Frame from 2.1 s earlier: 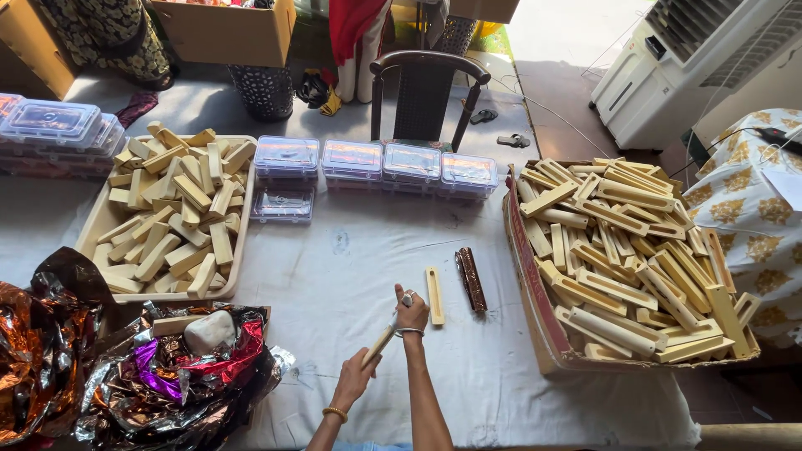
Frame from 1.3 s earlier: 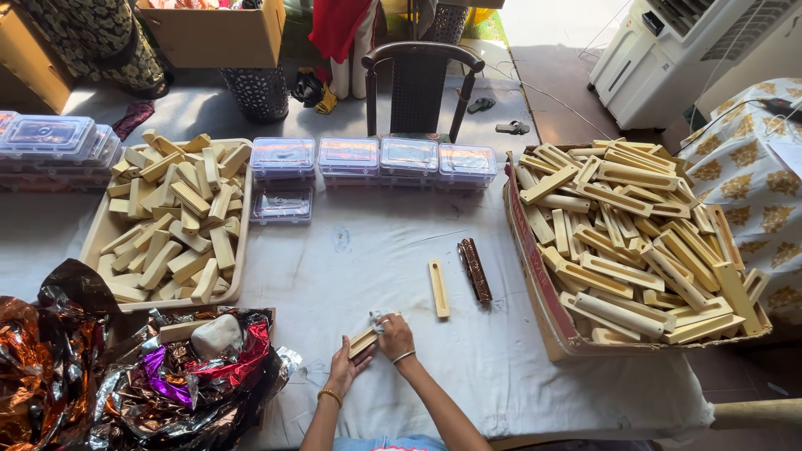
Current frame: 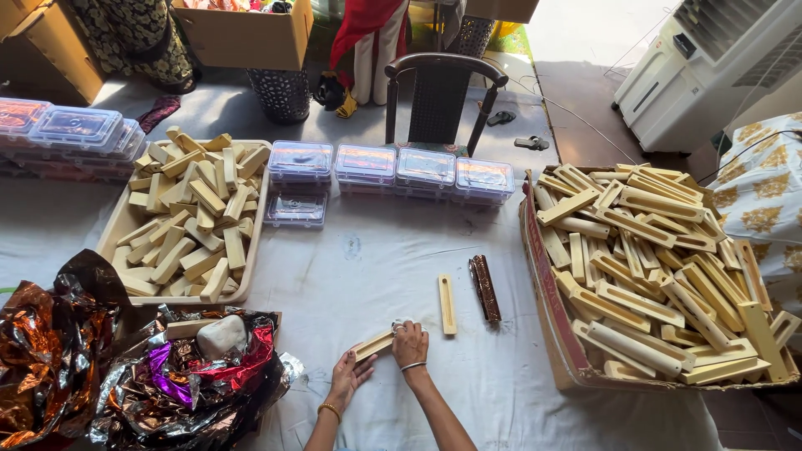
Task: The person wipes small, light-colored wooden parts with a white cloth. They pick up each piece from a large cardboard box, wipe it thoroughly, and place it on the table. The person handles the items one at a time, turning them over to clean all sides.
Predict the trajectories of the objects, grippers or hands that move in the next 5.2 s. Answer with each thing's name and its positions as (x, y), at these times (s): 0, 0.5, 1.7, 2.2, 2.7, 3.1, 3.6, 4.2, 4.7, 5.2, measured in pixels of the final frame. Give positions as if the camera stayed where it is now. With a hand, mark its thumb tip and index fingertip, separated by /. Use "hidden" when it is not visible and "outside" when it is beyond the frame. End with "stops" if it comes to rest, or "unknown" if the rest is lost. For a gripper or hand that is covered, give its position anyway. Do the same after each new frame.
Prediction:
slotted light wooden piece: (377, 342) (384, 344) (377, 342) (383, 340) (383, 337) (387, 336) (384, 333) (382, 330) stops
white cloth: (399, 327) (363, 348) (387, 337) (402, 331) (378, 342) (367, 344) (399, 324) (403, 317) (367, 337) (386, 320)
right hand: (397, 336)/(396, 329) (369, 353)/(364, 342) (386, 341)/(380, 338) (394, 336)/(392, 337) (381, 343)/(375, 342) (374, 345)/(365, 336) (390, 336)/(389, 311) (390, 331)/(388, 308) (365, 352)/(354, 334) (376, 341)/(376, 311)

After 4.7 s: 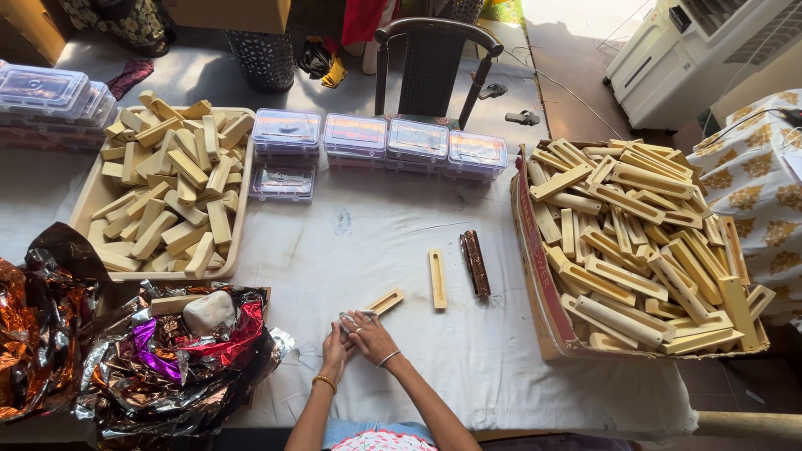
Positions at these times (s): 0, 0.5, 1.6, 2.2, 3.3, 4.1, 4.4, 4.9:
white cloth: (355, 319) (374, 302) (396, 304) (378, 315) (368, 312) (358, 310) (398, 295) (372, 311)
left hand: (333, 320)/(347, 318) (340, 320)/(351, 316) (359, 330)/(355, 322) (362, 333)/(362, 325) (358, 327)/(359, 321) (355, 324)/(355, 314) (360, 324)/(359, 318) (361, 327)/(360, 320)
right hand: (352, 335)/(341, 317) (364, 323)/(365, 294) (404, 310)/(394, 304) (383, 316)/(370, 311) (371, 316)/(358, 305) (355, 327)/(344, 312) (394, 302)/(378, 288) (371, 323)/(358, 309)

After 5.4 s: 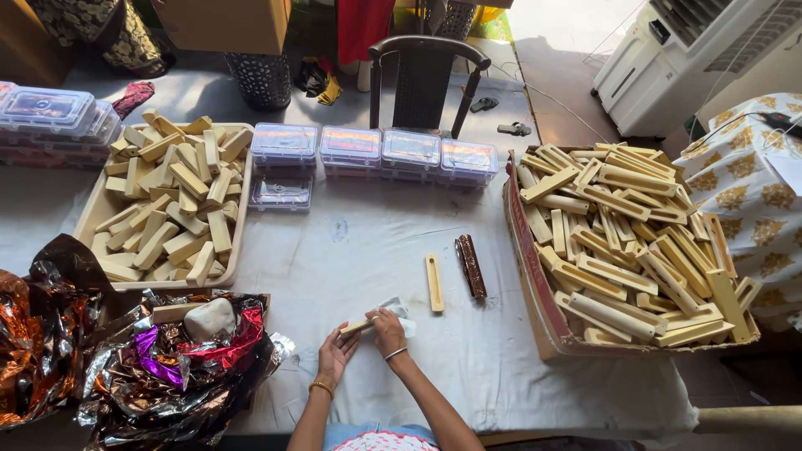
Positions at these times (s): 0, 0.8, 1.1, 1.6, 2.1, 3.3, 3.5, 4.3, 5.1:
slotted light wooden piece: (370, 322) (379, 326) (379, 325) (374, 323) (374, 322) (361, 305) (388, 305) (382, 325) (377, 288)
white cloth: (393, 314) (363, 333) (382, 316) (378, 323) (400, 308) (368, 321) (389, 317) (405, 298) (361, 298)
left hand: (337, 328)/(348, 321) (337, 322)/(354, 326) (357, 341)/(357, 327) (357, 339)/(352, 323) (354, 336)/(343, 322) (359, 325)/(365, 326) (376, 330)/(376, 323) (369, 334)/(372, 342) (365, 305)/(362, 306)
right hand: (380, 324)/(367, 313) (350, 340)/(355, 313) (379, 335)/(364, 315) (368, 328)/(361, 311) (392, 322)/(382, 304) (372, 314)/(364, 311) (380, 307)/(391, 302) (393, 275)/(390, 281) (388, 285)/(370, 279)

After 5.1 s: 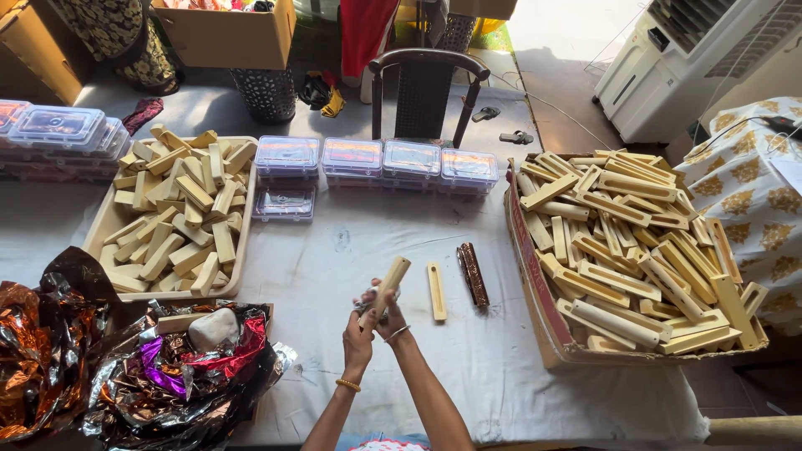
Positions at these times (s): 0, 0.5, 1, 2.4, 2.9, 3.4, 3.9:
slotted light wooden piece: (385, 292) (390, 325) (371, 290) (399, 310) (407, 312) (403, 315) (393, 321)
white cloth: (370, 302) (405, 299) (400, 297) (394, 306) (412, 298) (419, 299) (404, 304)
left hand: (373, 309)/(371, 310) (374, 332)/(377, 346) (361, 316)/(361, 319) (398, 344)/(393, 328) (392, 325)/(402, 333) (376, 323)/(391, 330) (375, 331)/(384, 340)
right hand: (395, 289)/(378, 283) (408, 275)/(410, 289) (440, 280)/(399, 263) (398, 280)/(398, 286) (426, 275)/(415, 283) (442, 271)/(433, 287) (422, 275)/(415, 290)

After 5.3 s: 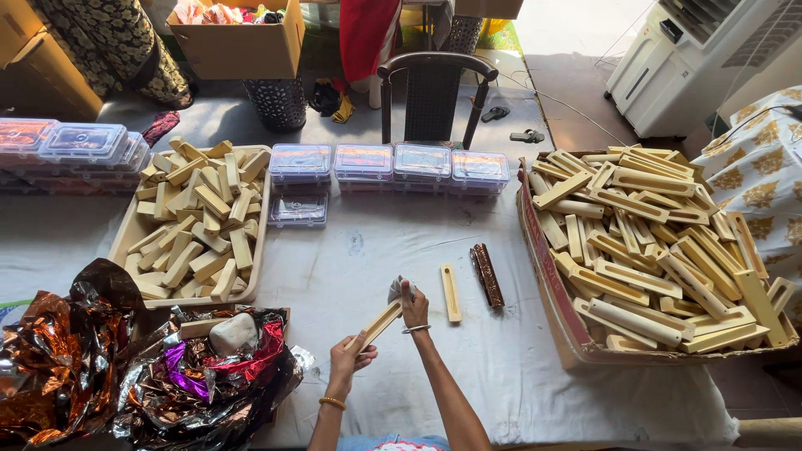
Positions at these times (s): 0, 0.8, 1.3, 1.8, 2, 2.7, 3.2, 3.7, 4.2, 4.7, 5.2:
slotted light wooden piece: (380, 324) (374, 303) (377, 321) (379, 333) (334, 316) (313, 304) stops
slotted light wooden piece: (450, 293) (450, 293) (450, 293) (446, 285) (447, 291) (382, 309) (386, 318) (389, 311) (396, 320) stops
white cloth: (399, 292) (370, 303) (389, 299) (447, 288) (454, 313) (399, 345) (408, 301) (407, 306) (378, 334) (384, 334) (390, 333)
left hand: (363, 331)/(369, 339) (361, 315)/(371, 326) (365, 331)/(374, 348) (366, 341)/(371, 360) (342, 334)/(345, 343) (389, 345)/(375, 318) (385, 346)/(377, 321) (379, 342)/(379, 315) (380, 347)/(380, 321) stops
right hand: (399, 282)/(399, 295) (402, 289)/(367, 291) (373, 286)/(380, 295) (432, 284)/(445, 285) (443, 318)/(462, 302) (392, 352)/(391, 342) (412, 310)/(419, 298) (408, 312)/(403, 307) (386, 333)/(388, 331) (379, 344)/(388, 336) (388, 341)/(394, 336)

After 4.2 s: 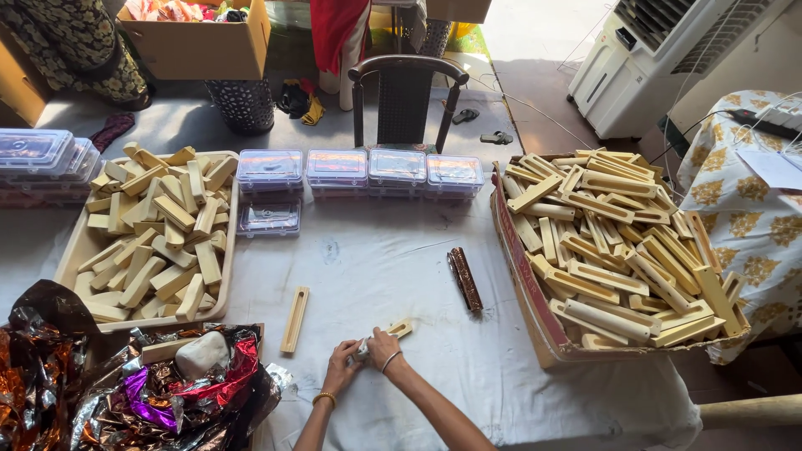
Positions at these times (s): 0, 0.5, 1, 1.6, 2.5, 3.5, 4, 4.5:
white cloth: (363, 350) (370, 349) (376, 348) (378, 350) (377, 348) (397, 360) (397, 347) (370, 352)
left hand: (365, 363)/(365, 337) (364, 364)/(366, 338) (365, 366)/(365, 340) (366, 363)/(364, 338) (365, 364)/(365, 338) (369, 365)/(368, 344) (366, 357)/(365, 354) (355, 355)/(359, 351)
right hand: (371, 348)/(373, 346) (365, 361)/(373, 352) (373, 357)/(380, 351) (376, 356)/(381, 345) (368, 354)/(383, 347) (400, 352)/(408, 336) (395, 350)/(399, 338) (369, 364)/(374, 346)

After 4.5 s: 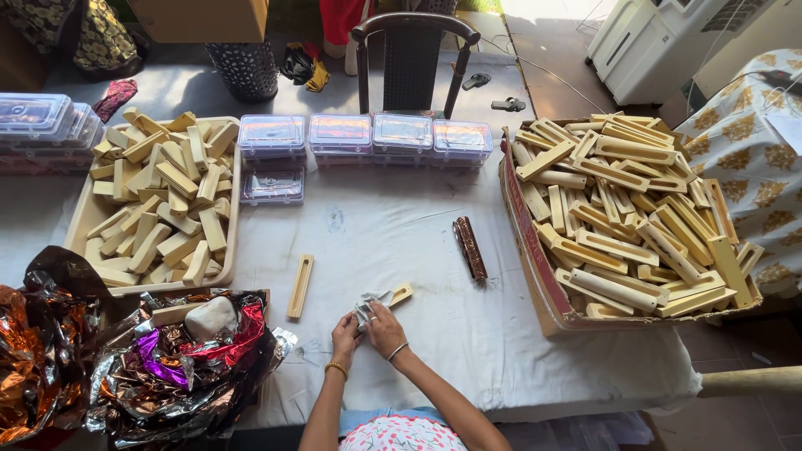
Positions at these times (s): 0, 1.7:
white cloth: (370, 308) (402, 302)
right hand: (368, 319)/(373, 303) (397, 321)/(399, 298)

